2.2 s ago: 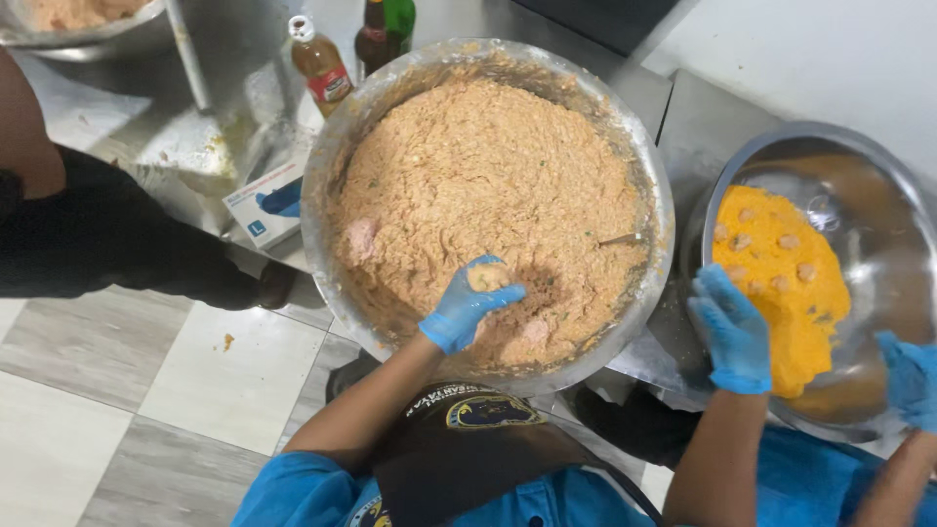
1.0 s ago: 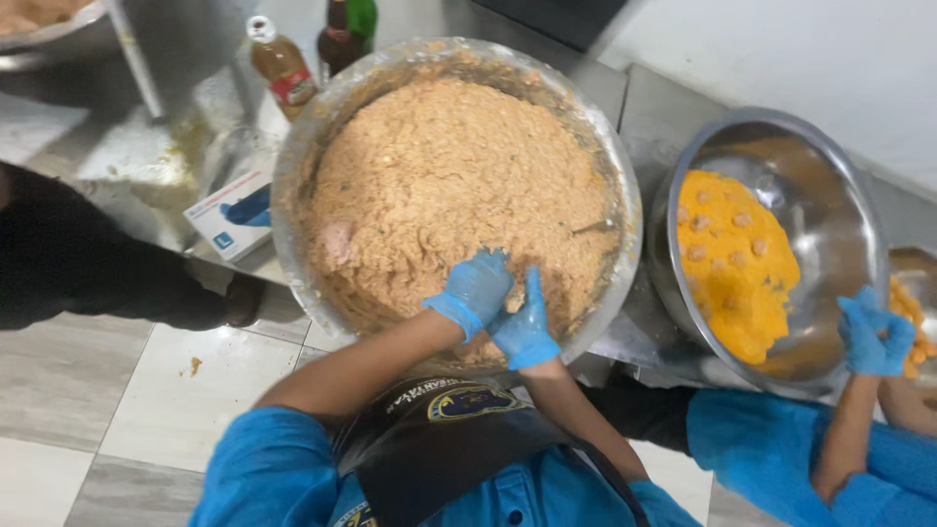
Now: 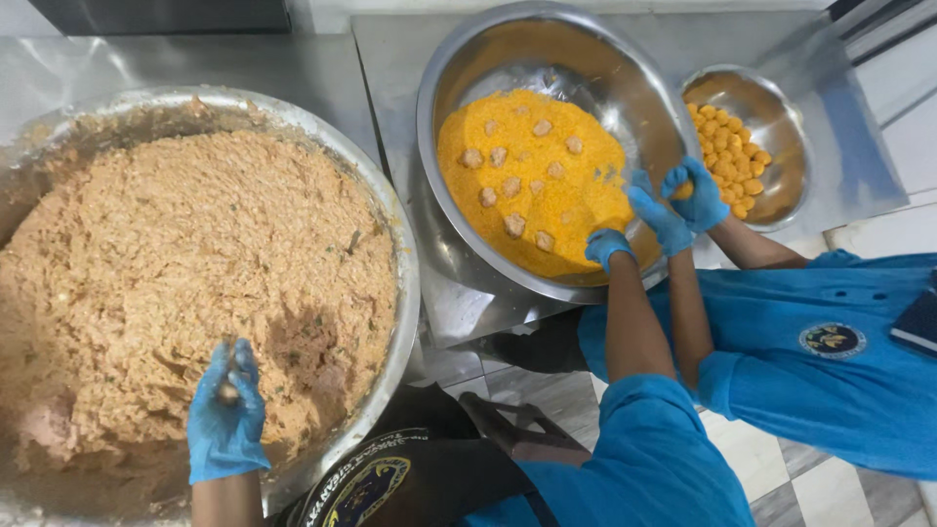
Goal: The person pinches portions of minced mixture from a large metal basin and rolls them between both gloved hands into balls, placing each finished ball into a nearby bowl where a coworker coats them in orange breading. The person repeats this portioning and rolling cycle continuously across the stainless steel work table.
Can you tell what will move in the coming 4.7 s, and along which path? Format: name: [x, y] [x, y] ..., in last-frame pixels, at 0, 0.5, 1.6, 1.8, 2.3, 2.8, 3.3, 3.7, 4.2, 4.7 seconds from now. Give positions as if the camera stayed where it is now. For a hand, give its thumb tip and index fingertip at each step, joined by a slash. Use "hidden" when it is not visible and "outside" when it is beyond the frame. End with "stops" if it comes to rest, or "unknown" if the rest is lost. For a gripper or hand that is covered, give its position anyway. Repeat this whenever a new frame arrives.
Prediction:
minced mixture ball: [228, 389] hidden [229, 409] [258, 404] [493, 244] [586, 230] [586, 230] [586, 230] [586, 230] hidden
left hand: [217, 361]/[226, 345] [237, 357]/[232, 340] [246, 412]/[237, 381] [247, 415]/[241, 387] [147, 325]/[159, 316] [175, 357]/[185, 359] [222, 339]/[221, 326] [247, 339]/[211, 300] [147, 392]/[128, 353] [78, 449]/[72, 417]
right hand: [581, 251]/[577, 240] [575, 232]/[595, 205] [277, 339]/[233, 358] [287, 346]/[254, 365] [483, 255]/[477, 236] [596, 204]/[605, 199] [596, 181]/[609, 178] [493, 245]/[490, 220] [259, 398]/[239, 365] [239, 419]/[202, 411]

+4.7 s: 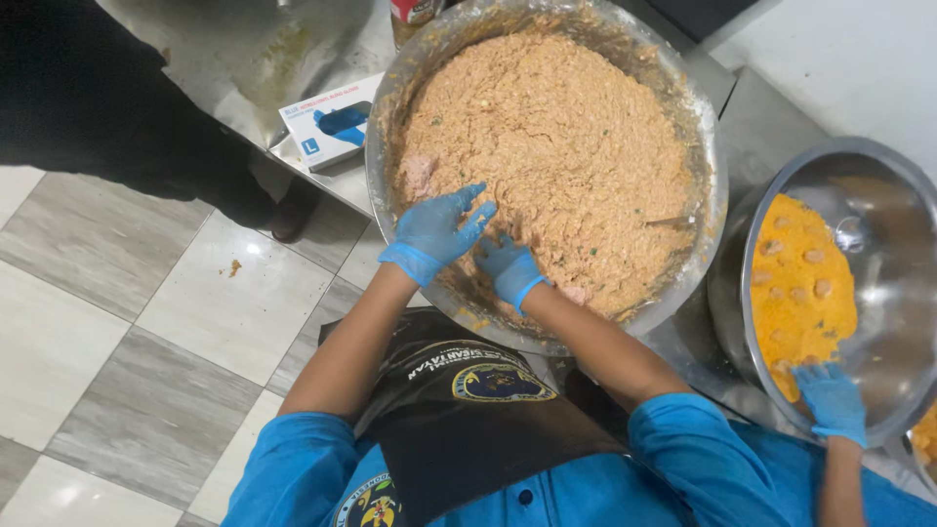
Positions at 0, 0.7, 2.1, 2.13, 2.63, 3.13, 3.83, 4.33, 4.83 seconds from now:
handful of minced mixture: hidden [509, 244] [456, 222] [456, 223] [496, 238] [509, 220] [528, 195] [530, 201] [509, 194]
left hand: [489, 214]/[479, 190] [492, 200]/[510, 210] [432, 185]/[458, 195] [433, 185]/[459, 195] [500, 205]/[500, 206] [553, 203]/[551, 187] [547, 175]/[549, 178] [520, 163]/[535, 176] [497, 164]/[515, 167]
right hand: [491, 272]/[472, 247] [527, 265]/[515, 239] [498, 267]/[485, 247] [498, 266]/[489, 245] [501, 261]/[504, 232] [547, 191]/[523, 186] [544, 175]/[513, 167] [578, 180]/[554, 166] [566, 194]/[556, 176]

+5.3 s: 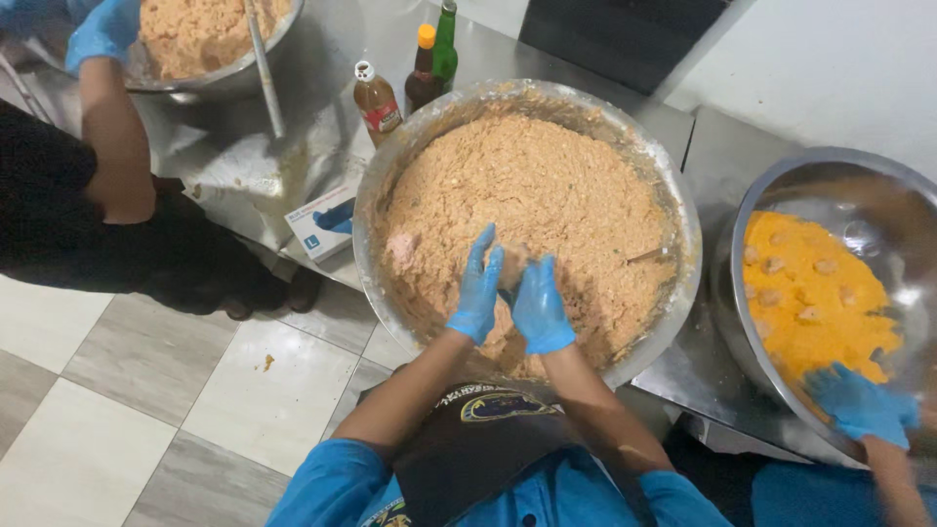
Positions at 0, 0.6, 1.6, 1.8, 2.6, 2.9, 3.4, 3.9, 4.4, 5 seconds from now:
handful of minced mixture: [507, 278] hidden [495, 266] [504, 277] [534, 303] [541, 293] [551, 280] [563, 264] [579, 245] [542, 292]
minced mixture ball: hidden hidden hidden hidden hidden hidden [573, 313] [587, 307] [718, 308] [819, 365]
left hand: [491, 248]/[486, 230] [508, 253]/[496, 229] [509, 262]/[509, 251] [512, 266]/[518, 259] [548, 295]/[553, 284] [564, 310]/[568, 300] [560, 300]/[556, 294] [570, 307]/[573, 293] [576, 236]/[605, 226] [539, 270]/[545, 262]
right hand: [548, 252]/[518, 241] [544, 257]/[520, 241] [528, 273]/[521, 251] [556, 275]/[537, 250] [650, 282]/[614, 259] [612, 291]/[578, 273] [602, 299]/[558, 276] [608, 298]/[574, 283] [724, 297]/[704, 283] [809, 351]/[824, 350]

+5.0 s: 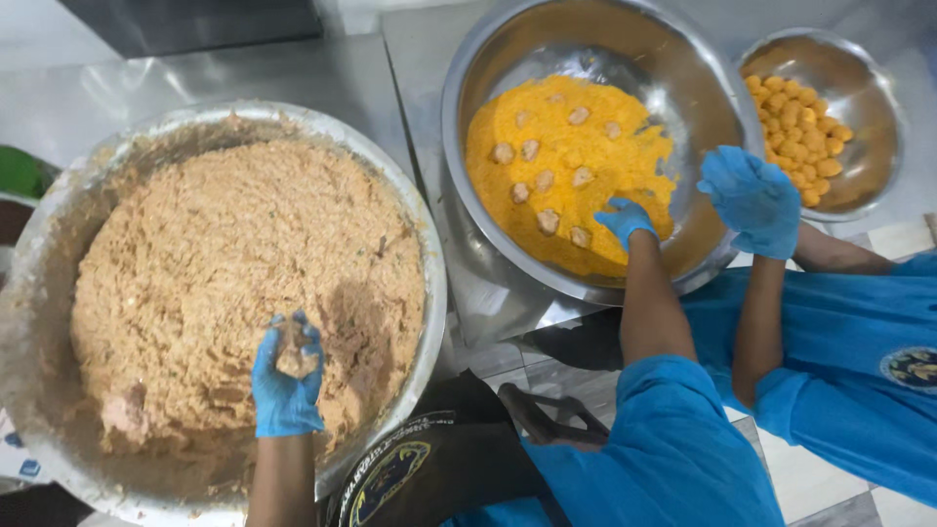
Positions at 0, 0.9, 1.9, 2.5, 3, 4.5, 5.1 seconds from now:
handful of minced mixture: [294, 350] [252, 374] [233, 406] hidden hidden [270, 389] [276, 369]
minced mixture ball: hidden hidden hidden [309, 361] [330, 355] [610, 119] [578, 160]
left hand: [271, 335]/[278, 318] [275, 367]/[267, 352] [267, 411]/[264, 389] [317, 352]/[306, 341] [276, 357]/[259, 343] [251, 370]/[263, 358] [260, 356]/[261, 335]
right hand: [590, 212]/[605, 200] [487, 246]/[469, 219] [313, 345]/[285, 317] [328, 327]/[290, 332] [336, 309]/[309, 324] [585, 119]/[595, 104] [623, 93]/[626, 93]

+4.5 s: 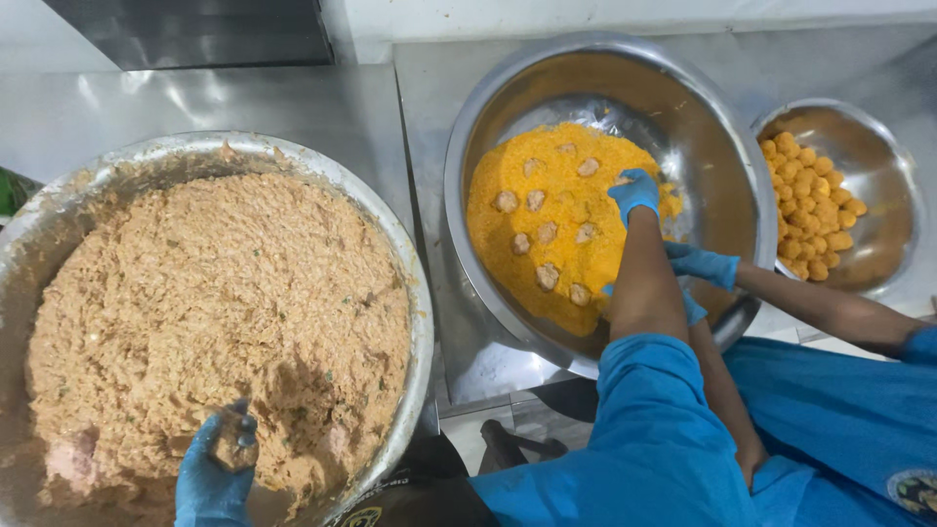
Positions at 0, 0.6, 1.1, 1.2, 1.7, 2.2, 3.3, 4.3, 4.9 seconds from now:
handful of minced mixture: [234, 441] [241, 426] [247, 430] [242, 435] [209, 445] hidden [141, 476] [240, 433] [182, 455]
minced mixture ball: [622, 183] [583, 223] stops
minced mixture ball: hidden hidden hidden hidden hidden [285, 418] [502, 304] [620, 288] [620, 288]
left hand: [215, 419]/[231, 404] [224, 411]/[229, 385] [241, 406]/[241, 387] [237, 414]/[235, 395] [234, 458]/[227, 425] [263, 420]/[262, 411] [123, 441]/[140, 427] [231, 402]/[236, 378] [212, 457]/[200, 441]
right hand: [595, 176]/[608, 161] [639, 160]/[641, 157] [658, 236]/[636, 224] [638, 258]/[615, 243] [428, 358]/[409, 321] [265, 415]/[241, 404] [508, 312]/[498, 311] [613, 279]/[627, 278] [496, 313]/[485, 290]

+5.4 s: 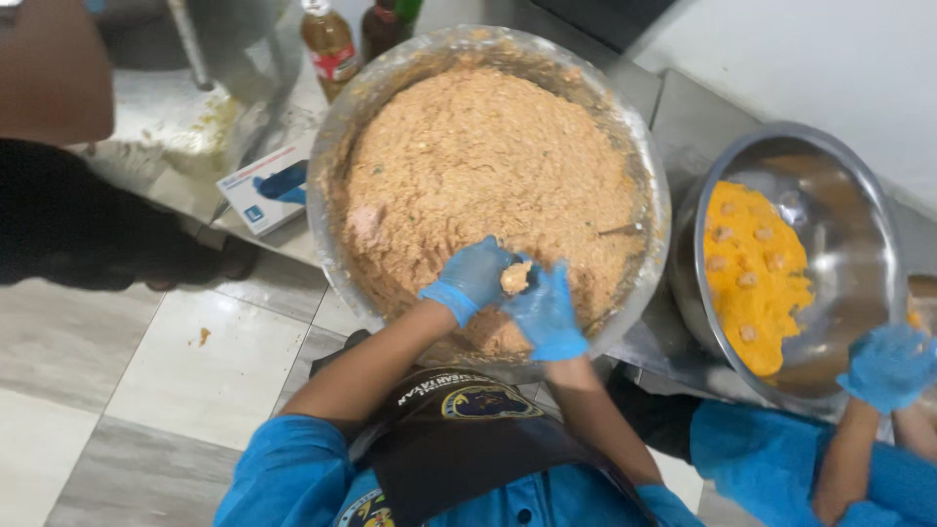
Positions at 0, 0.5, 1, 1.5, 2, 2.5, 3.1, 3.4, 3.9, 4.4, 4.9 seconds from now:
handful of minced mixture: [468, 263] [454, 265] [441, 267] [449, 274] [444, 272] [505, 250] [493, 274] [492, 267] [490, 255] stops
minced mixture ball: [514, 278] [536, 289] [718, 301] [685, 245] [694, 252] [704, 262] [704, 262] [704, 262] [704, 262] [704, 262] hidden
left hand: [506, 284]/[509, 269] [508, 255]/[510, 252] [433, 226]/[441, 236] [438, 238]/[446, 246] [440, 235]/[453, 240] [488, 220]/[504, 224] [508, 342]/[526, 311] [519, 303]/[539, 260] [464, 220]/[490, 223] [500, 247]/[494, 237] [504, 257]/[498, 241]
right hand: [558, 257]/[521, 251] [555, 260]/[542, 259] [733, 289]/[734, 280] [682, 251]/[684, 235] [683, 235]/[690, 210] [637, 261]/[608, 253] [523, 268]/[494, 253] [479, 270]/[453, 256] [521, 262]/[509, 230] [569, 266]/[547, 243] [591, 265]/[559, 250]

